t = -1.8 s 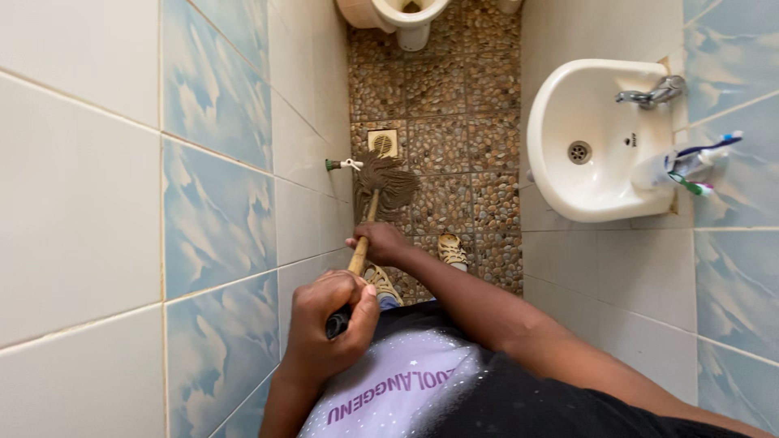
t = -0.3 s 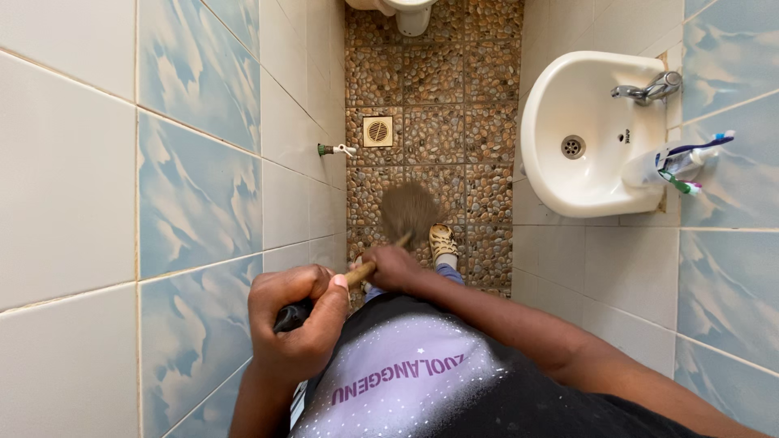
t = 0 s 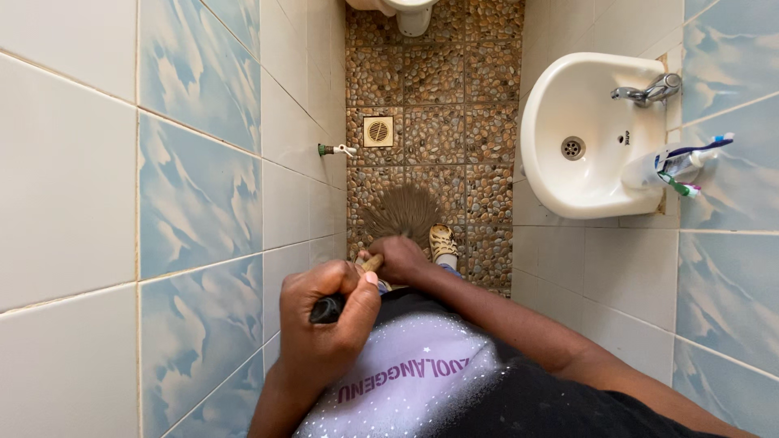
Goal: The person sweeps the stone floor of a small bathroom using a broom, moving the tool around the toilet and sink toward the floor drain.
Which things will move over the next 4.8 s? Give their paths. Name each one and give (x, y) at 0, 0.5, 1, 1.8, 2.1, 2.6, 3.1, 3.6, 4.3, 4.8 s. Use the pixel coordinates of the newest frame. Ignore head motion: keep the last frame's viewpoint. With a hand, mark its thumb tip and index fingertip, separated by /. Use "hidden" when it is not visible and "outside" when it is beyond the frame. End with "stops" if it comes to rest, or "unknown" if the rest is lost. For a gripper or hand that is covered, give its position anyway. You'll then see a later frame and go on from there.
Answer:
string mop with wooden handle: (385, 252) (383, 220) (384, 238) (435, 196) (465, 200) (365, 221) (406, 235) (480, 227) (507, 274) (509, 265)
left hand: (372, 277)/(349, 310) (365, 289)/(348, 314) (369, 264)/(346, 297) (417, 239)/(402, 262) (426, 246)/(414, 265) (318, 290)/(300, 316) (394, 312)/(381, 329) (510, 310)/(481, 325) (554, 343)/(529, 364) (548, 338)/(524, 366)
right hand: (359, 259)/(375, 265) (359, 225)/(372, 232) (355, 249)/(372, 254) (408, 204)/(418, 211) (444, 206)/(449, 212) (342, 225)/(354, 228) (378, 236)/(391, 241) (440, 217)/(446, 225) (459, 254)/(465, 261) (460, 247)/(467, 260)

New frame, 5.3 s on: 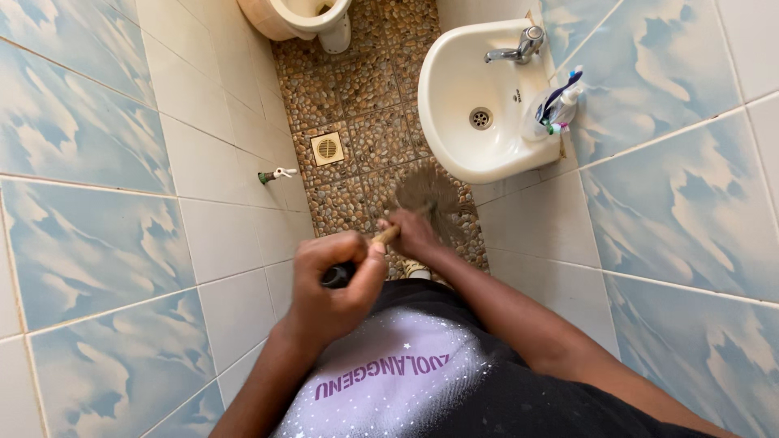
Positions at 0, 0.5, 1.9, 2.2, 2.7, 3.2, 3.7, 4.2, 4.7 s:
string mop with wooden handle: (399, 225) (382, 223) (368, 240) (346, 245) (287, 250) (301, 214) (291, 251) (245, 244) (289, 233)
left hand: (377, 249)/(353, 278) (338, 249)/(315, 281) (304, 266)/(274, 292) (255, 267)/(230, 303) (251, 284)/(229, 308) (285, 272)/(267, 291) (222, 267)/(195, 299) (188, 261)/(167, 288) (230, 262)/(212, 286)
right hand: (380, 225)/(392, 233) (366, 225)/(378, 235) (358, 243)/(369, 247) (336, 251)/(342, 254) (289, 263)/(307, 264) (304, 224)/(317, 223) (298, 267)/(310, 265) (252, 264)/(270, 262) (294, 248)/(307, 249)

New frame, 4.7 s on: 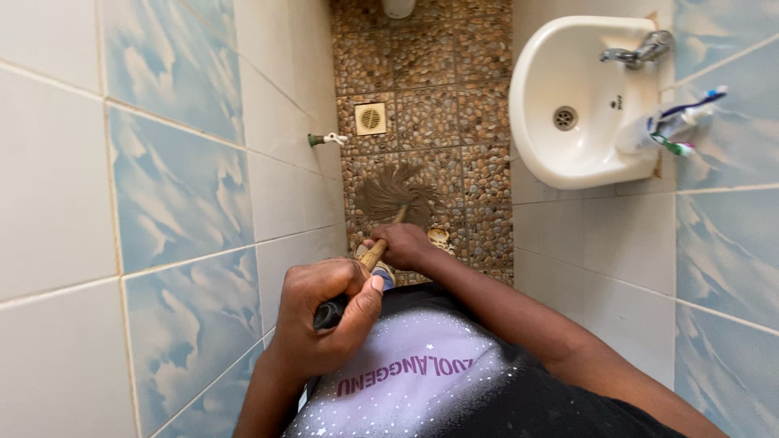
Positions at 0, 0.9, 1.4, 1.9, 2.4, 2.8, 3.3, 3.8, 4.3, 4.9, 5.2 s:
string mop with wooden handle: (386, 238) (400, 253) (425, 207) (440, 227) (473, 212) (484, 219) (505, 242) (526, 238) (530, 272) (527, 242) (539, 272)
left hand: (376, 285)/(356, 309) (401, 297)/(376, 334) (450, 273)/(428, 287) (427, 252)/(396, 284) (496, 268)/(481, 287) (505, 268)/(487, 297) (522, 257)/(500, 286) (539, 276)/(530, 301) (545, 256)/(526, 286) (551, 290)/(529, 321) (558, 276)/(535, 305)
right hand: (364, 245)/(374, 246) (373, 255)/(382, 255) (398, 209)/(406, 212) (406, 231)/(415, 237) (433, 209)/(441, 217) (443, 213)/(450, 221) (463, 234)/(465, 239) (480, 227)/(487, 233) (482, 256)/(484, 263) (475, 225)/(481, 235) (487, 253)/(486, 260)

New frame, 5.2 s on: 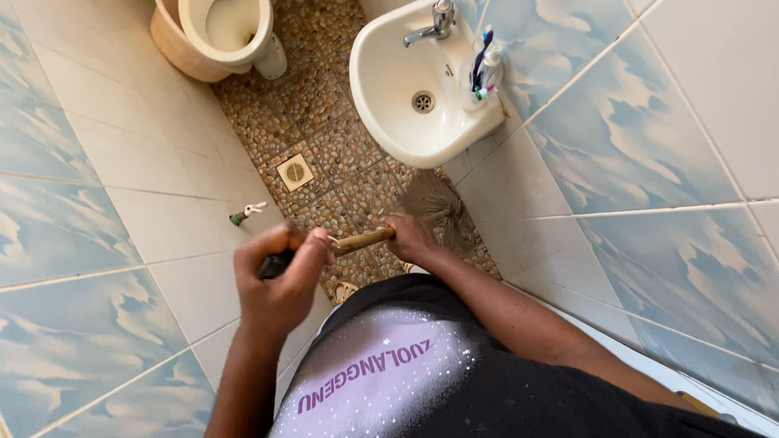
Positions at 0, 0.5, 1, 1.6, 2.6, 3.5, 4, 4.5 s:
string mop with wooden handle: (394, 230) (357, 231) (324, 238) (342, 227) (356, 202) (384, 238) (386, 200) (418, 239)
left hand: (321, 232)/(310, 266) (276, 243)/(262, 281) (279, 238)/(256, 261) (271, 249)/(241, 277) (327, 235)/(294, 257) (322, 239)/(301, 274) (378, 249)/(355, 278) (385, 246)/(356, 271)
right hand: (383, 232)/(386, 239) (349, 236)/(355, 239) (323, 256)/(326, 256) (337, 232)/(341, 236) (343, 212)/(353, 218) (366, 233)/(378, 243) (366, 198)/(378, 207) (403, 237)/(407, 243)

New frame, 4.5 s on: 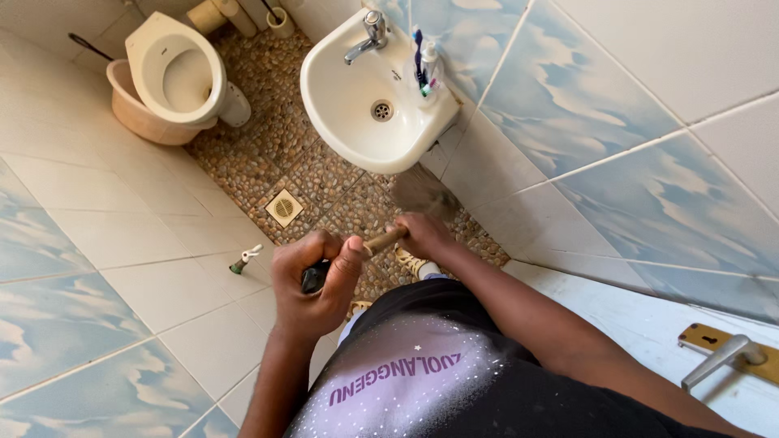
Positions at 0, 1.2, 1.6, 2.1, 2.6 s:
string mop with wooden handle: (402, 230) (339, 213) (363, 245) (343, 255) (297, 219)
left hand: (355, 243)/(336, 275) (275, 235)/(261, 269) (269, 240)/(260, 267) (238, 248)/(222, 282) (279, 269)/(265, 294)
right hand: (395, 234)/(400, 238) (325, 218)/(340, 226) (361, 255)/(367, 255) (342, 258)/(350, 263) (303, 220)/(308, 223)

